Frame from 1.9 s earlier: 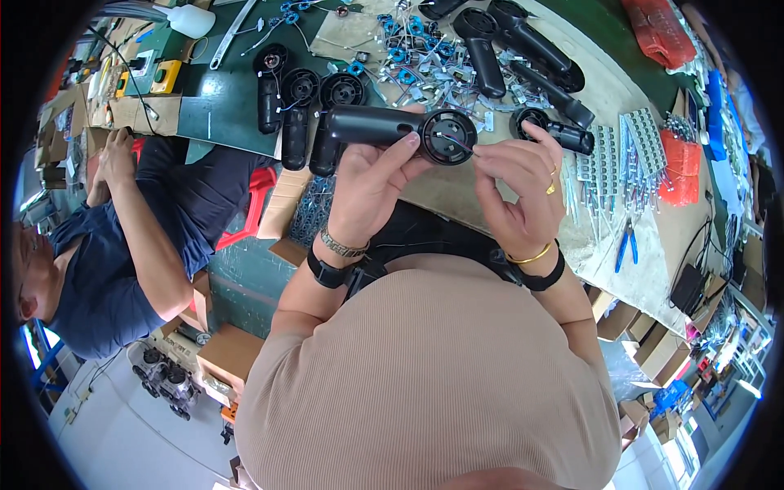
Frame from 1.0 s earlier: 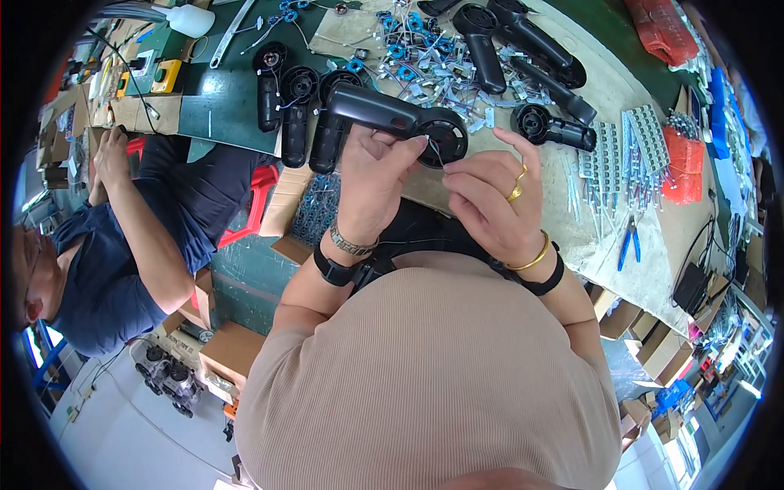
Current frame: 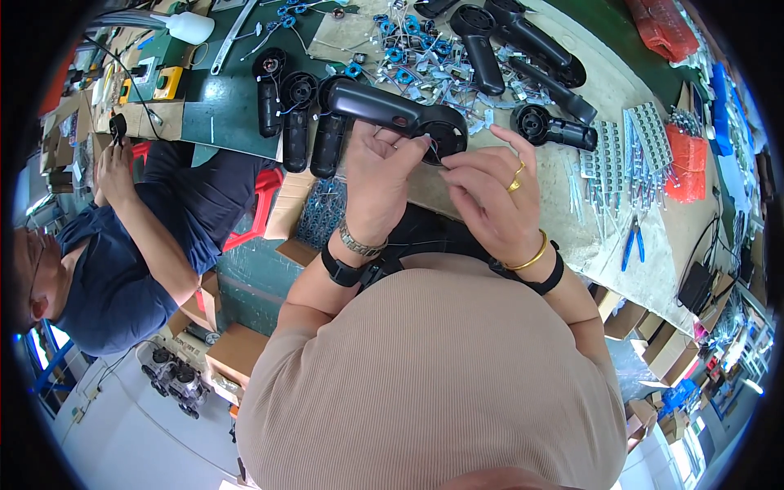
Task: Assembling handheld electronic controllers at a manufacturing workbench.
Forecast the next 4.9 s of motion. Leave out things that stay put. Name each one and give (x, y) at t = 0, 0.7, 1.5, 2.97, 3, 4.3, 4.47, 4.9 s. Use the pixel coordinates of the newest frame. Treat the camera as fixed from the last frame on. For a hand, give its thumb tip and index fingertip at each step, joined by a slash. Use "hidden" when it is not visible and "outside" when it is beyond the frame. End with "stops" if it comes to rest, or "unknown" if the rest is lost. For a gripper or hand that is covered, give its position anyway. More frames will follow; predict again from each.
black plastic housing with round head: (398, 115) (404, 115) (404, 117) (414, 119) (414, 120) (420, 122) (420, 122) (427, 156)
small circuit board with wire: (441, 162) (450, 150) (443, 152) (462, 141) (462, 141) (459, 147) (463, 148) hidden
left hand: (426, 141)/(404, 108) (430, 143)/(410, 107) (431, 144)/(406, 108) (436, 158)/(415, 112) (437, 158)/(415, 112) (443, 165)/(424, 118) (443, 164)/(423, 118) (442, 184)/(429, 129)
right hand: (458, 181)/(454, 177) (463, 166)/(466, 163) (456, 166)/(456, 161) (467, 154)/(470, 135) (467, 154)/(469, 134) (468, 159)/(473, 141) (465, 161)/(475, 137) (473, 177)/(477, 139)

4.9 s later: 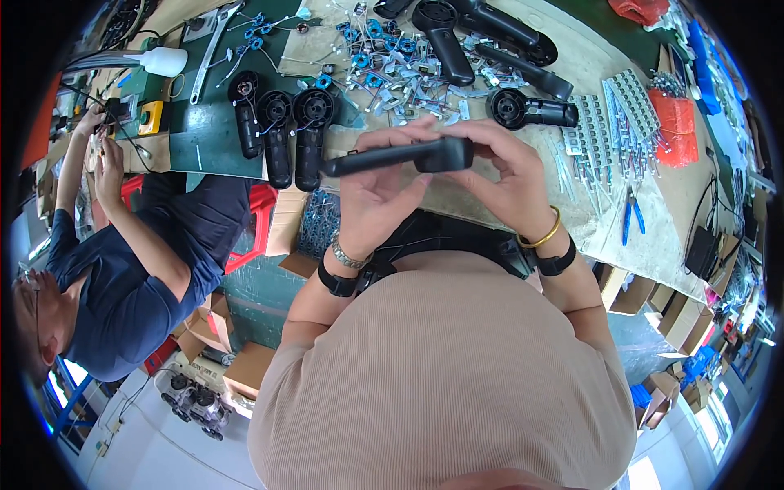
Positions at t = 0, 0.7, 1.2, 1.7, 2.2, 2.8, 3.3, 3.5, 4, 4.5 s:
black plastic housing with round head: (402, 156) (409, 182) (355, 150) (213, 129) (219, 122) (215, 132) stops
left hand: (424, 181)/(402, 128) (418, 202)/(428, 148) (364, 176)/(357, 143) (226, 129)/(210, 124) (230, 124)/(215, 117) (220, 129)/(201, 125) (411, 112)/(409, 89) (421, 117)/(421, 98) (342, 121)/(339, 114) (380, 87)/(376, 70)
right hand: (452, 170)/(450, 132) (463, 191)/(446, 178) (452, 176)/(438, 156) (501, 154)/(497, 139) (533, 157)/(536, 143) (615, 354)/(665, 428) (623, 440)/(656, 489) (569, 329)/(607, 310) (453, 130)/(453, 120) (455, 134)/(455, 124)

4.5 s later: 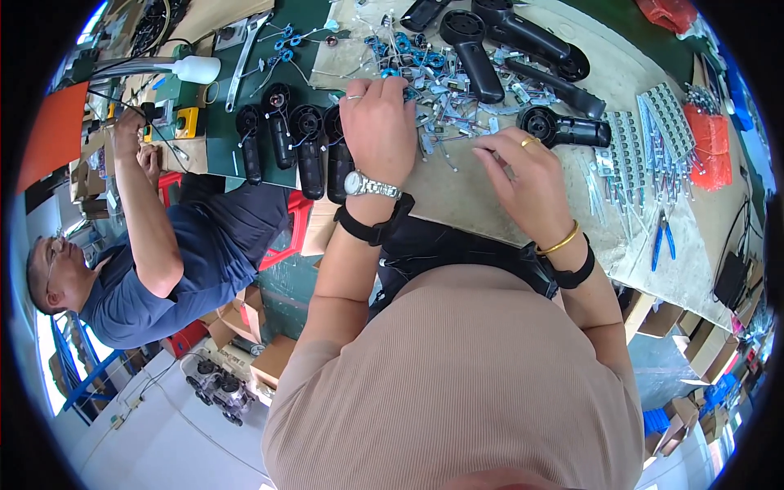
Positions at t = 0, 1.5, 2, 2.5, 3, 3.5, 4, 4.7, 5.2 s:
small motor coil with wire: hidden (361, 151) (332, 130) (347, 124) stops
left hand: (411, 102)/(406, 85) (369, 163)/(353, 137) (335, 138)/(327, 121) (347, 135)/(340, 124) (343, 135)/(328, 119) (370, 175)/(342, 166) (368, 173)/(353, 164) (352, 174)/(336, 168) (354, 172)/(340, 165)
right hand: (483, 154)/(484, 144) (385, 171)/(377, 158) (386, 179)/(365, 160) (386, 180)/(360, 158) (389, 162)/(366, 145) (355, 124)/(341, 111) (359, 125)/(348, 113) (425, 37)/(427, 27) (408, 74)/(416, 56)

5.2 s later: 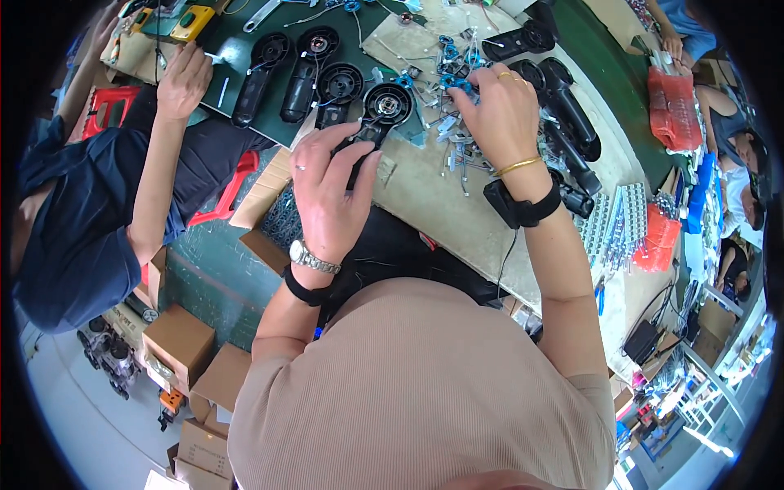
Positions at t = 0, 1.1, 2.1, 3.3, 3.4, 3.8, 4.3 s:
small motor coil with wire: (458, 88) (315, 105) (334, 86) stops
left hand: (372, 158)/(367, 145) (316, 116)/(303, 100) (341, 89)/(325, 88) (347, 131)/(323, 101) (347, 131)/(323, 103) (348, 130)/(331, 107) (348, 128)/(335, 110)
right hand: (457, 89)/(474, 77) (378, 144)/(368, 131) (394, 142)/(390, 125) (350, 81)/(343, 71) stops

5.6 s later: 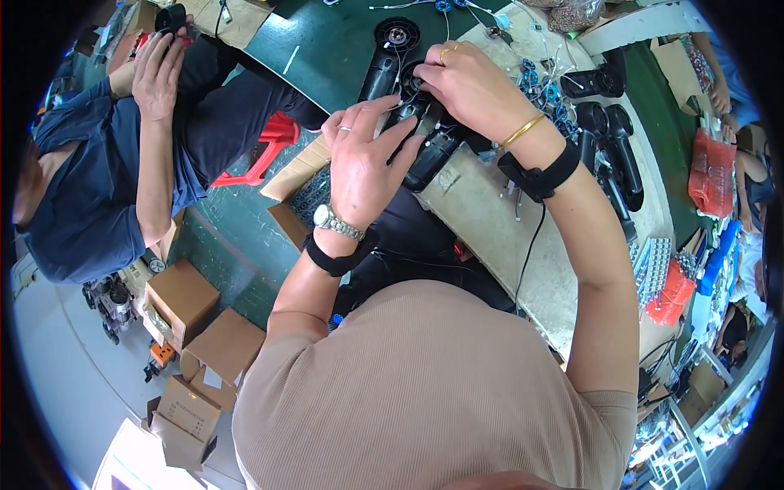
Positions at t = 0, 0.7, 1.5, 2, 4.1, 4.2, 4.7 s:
black plastic housing with round head: (439, 149) (439, 149) (439, 149) (402, 74) (395, 61) stops
black plastic housing with round head: (407, 110) (407, 110) (407, 110) (378, 54) stops
black plastic housing with round head: (386, 62) (386, 62) (386, 62) (355, 31) stops
black plastic housing with round head: (600, 236) (600, 236) (600, 236) (600, 236) (486, 154) (504, 162) (513, 168)
small motor coil with wire: (463, 114) (463, 114) (463, 114) (417, 63) (419, 42) stops
small motor coil with wire: (418, 83) (417, 83) (422, 81) (395, 42) (388, 25) stops
small circuit board with wire: hidden hidden (508, 191) (547, 201) (570, 211) (571, 215) (567, 223)
left hand: (415, 142)/(412, 124) (410, 141)/(408, 124) (440, 161)/(435, 107) (394, 97)/(382, 58) (505, 192)/(504, 184) (523, 202)/(523, 194) (536, 207)/(536, 199)
right hand: (428, 84)/(423, 73) (429, 86)/(422, 74) (515, 197)/(515, 179) (543, 224)/(547, 209) (571, 222)/(575, 221) (573, 229)/(577, 225) (570, 237)/(578, 227)

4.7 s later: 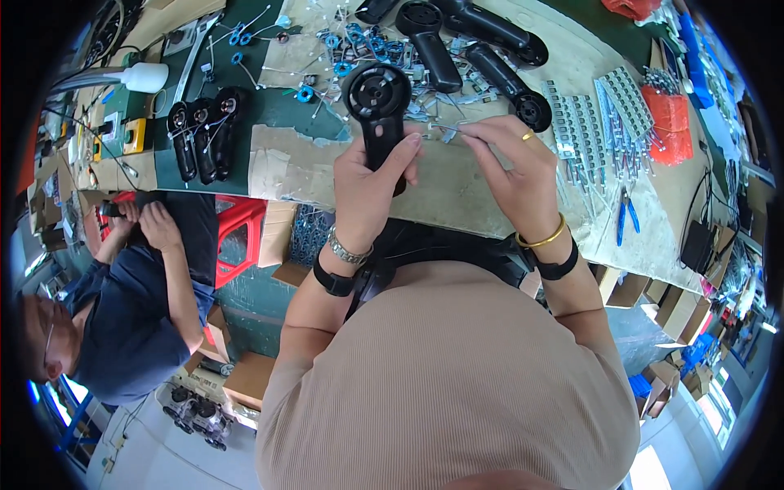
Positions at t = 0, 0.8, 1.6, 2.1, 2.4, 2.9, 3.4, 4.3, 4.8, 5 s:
black plastic housing with round head: (381, 122) (426, 145) (449, 163) (375, 139) (367, 142) (367, 138) (367, 127) stops
small circuit board with wire: (456, 130) (474, 120) (519, 103) (470, 118) (443, 139) (430, 144) (420, 149) (408, 159) stops
left hand: (412, 140)/(413, 132) (414, 172)/(402, 148) (433, 196)/(427, 124) (392, 147)/(390, 106) (381, 147)/(378, 104) (373, 146)/(372, 106) (363, 131)/(375, 120) (386, 145)/(370, 120) stops
right hand: (473, 141)/(469, 126) (457, 152)/(460, 109) (502, 103)/(502, 90) (486, 127)/(497, 110) (465, 155)/(463, 146) (458, 170)/(443, 162) (450, 177)/(433, 166) (437, 186)/(418, 177) (431, 177)/(414, 168) (431, 172)/(414, 163)

